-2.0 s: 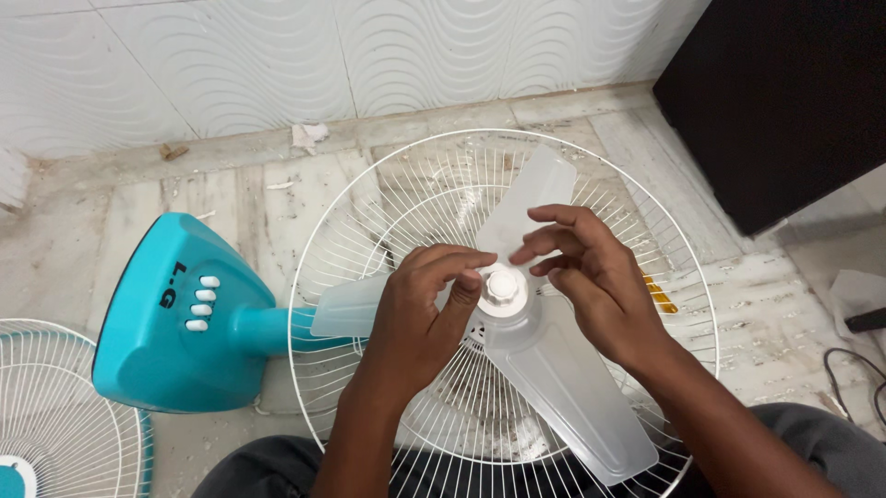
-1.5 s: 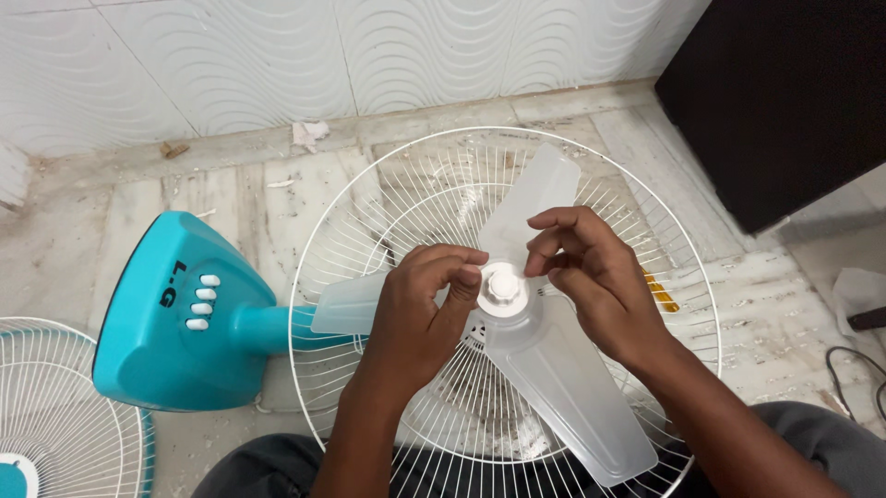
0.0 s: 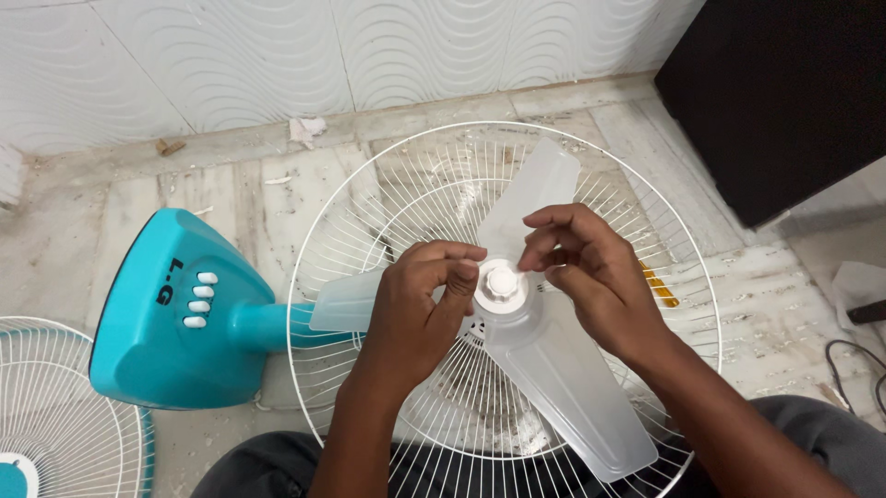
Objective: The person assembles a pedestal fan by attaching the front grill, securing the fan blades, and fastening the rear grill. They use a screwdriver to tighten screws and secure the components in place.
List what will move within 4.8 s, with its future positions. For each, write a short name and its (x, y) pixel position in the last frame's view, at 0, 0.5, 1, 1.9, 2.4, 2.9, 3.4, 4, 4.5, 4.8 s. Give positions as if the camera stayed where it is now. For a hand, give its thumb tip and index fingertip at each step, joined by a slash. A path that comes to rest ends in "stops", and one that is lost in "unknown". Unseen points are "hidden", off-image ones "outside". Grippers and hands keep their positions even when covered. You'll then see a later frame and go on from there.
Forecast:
left hand: (479, 262)/(471, 301) (479, 261)/(468, 303) (479, 258)/(489, 245) (475, 259)/(481, 265) (484, 271)/(483, 276) (476, 263)/(484, 251) (468, 262)/(479, 257) (476, 263)/(483, 253) (461, 257)/(475, 253) (479, 270)/(484, 267)
right hand: (557, 275)/(526, 225) (557, 282)/(522, 229) (558, 284)/(522, 227) (495, 307)/(505, 241) (487, 317)/(500, 273) (481, 323)/(508, 275) (491, 312)/(491, 268) (487, 305)/(491, 273) (480, 315)/(505, 268) (486, 303)/(498, 268)

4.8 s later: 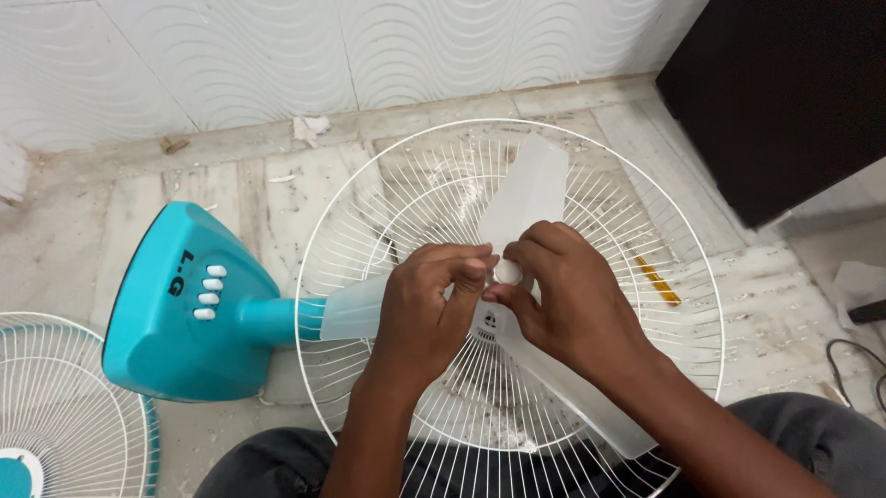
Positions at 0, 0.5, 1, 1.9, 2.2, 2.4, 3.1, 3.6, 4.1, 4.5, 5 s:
white plastic blade nut: (507, 273) (504, 281) (508, 281) (516, 285) stops
white front grill with teal LG badge: (10, 477) (10, 477) (10, 477) (10, 477) (10, 477) (10, 477) (10, 477) (10, 477) (20, 488) outside outside
left hand: (487, 264)/(491, 262) (490, 262)/(487, 268) (496, 271)/(498, 268) (360, 315)/(348, 284) (166, 445)/(158, 414) (127, 493)/(125, 466) (269, 389)/(256, 361) outside outside outside outside
right hand: (492, 298)/(505, 263) (490, 306)/(490, 266) (492, 311)/(516, 278) (423, 349)/(424, 301) (244, 476)/(232, 437) outside (383, 394)/(380, 360) outside outside outside (305, 382)/(326, 280)

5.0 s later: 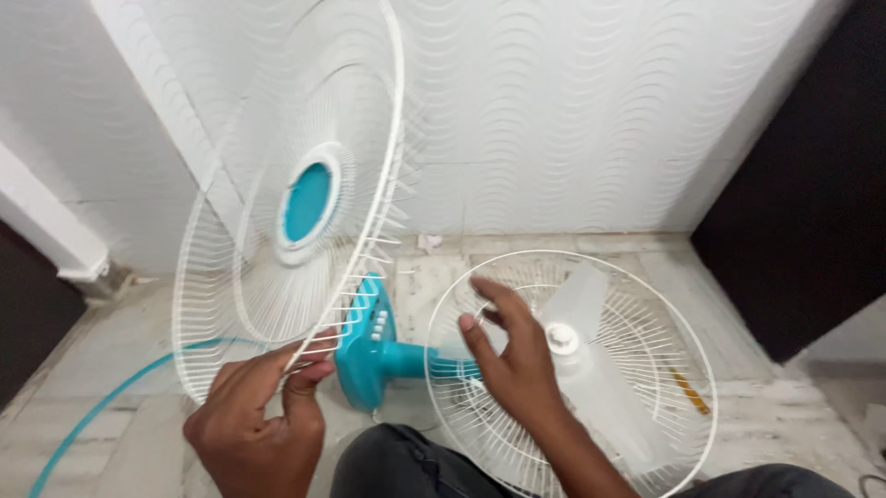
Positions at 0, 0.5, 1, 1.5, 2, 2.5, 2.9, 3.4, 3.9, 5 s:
white front grill with teal LG badge: (307, 203) (582, 214) (581, 275) (568, 328) (571, 332) (565, 324) (566, 333) (567, 320) (569, 315) (566, 311)
left hand: (315, 352)/(309, 337) (410, 298)/(411, 289) (430, 343)/(435, 332) (432, 379)/(439, 381) (470, 377)/(421, 356) (451, 355)/(420, 318) (444, 354)/(422, 344) (456, 340)/(428, 315) (459, 336)/(433, 310) (460, 330)/(432, 301)
right hand: (463, 320)/(475, 282) (672, 257)/(656, 261) (691, 316)/(700, 317) (694, 356)/(708, 354) (721, 365)/(720, 373) (719, 368)/(713, 377) (717, 374)/(718, 358) (722, 371)/(721, 362) (724, 369)/(718, 352) (725, 364)/(722, 345)

